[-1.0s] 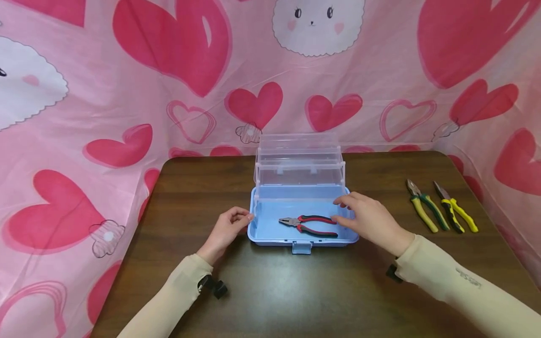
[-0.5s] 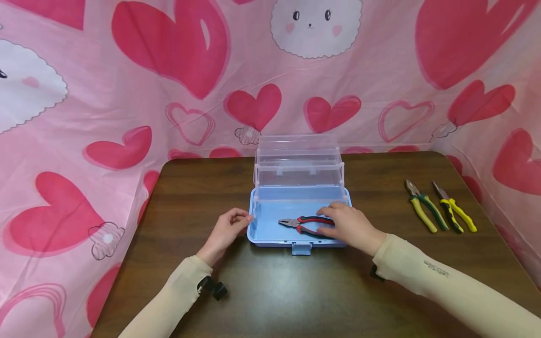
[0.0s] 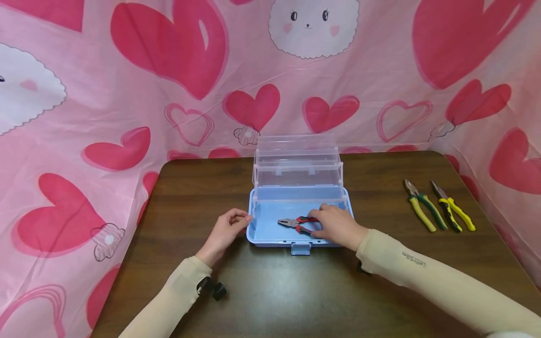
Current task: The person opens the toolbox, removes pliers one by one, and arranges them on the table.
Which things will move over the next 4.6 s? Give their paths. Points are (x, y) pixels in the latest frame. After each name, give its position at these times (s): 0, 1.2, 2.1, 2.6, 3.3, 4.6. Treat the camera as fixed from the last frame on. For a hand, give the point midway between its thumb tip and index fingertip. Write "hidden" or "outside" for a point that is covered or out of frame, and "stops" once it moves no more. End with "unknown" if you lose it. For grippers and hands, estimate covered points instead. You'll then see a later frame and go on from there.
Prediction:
red and black pliers: (306, 225) (306, 226) (307, 228) (308, 227) (316, 226) (347, 207)
right hand: (310, 229) (309, 231) (311, 233) (312, 232) (322, 231) (356, 214)

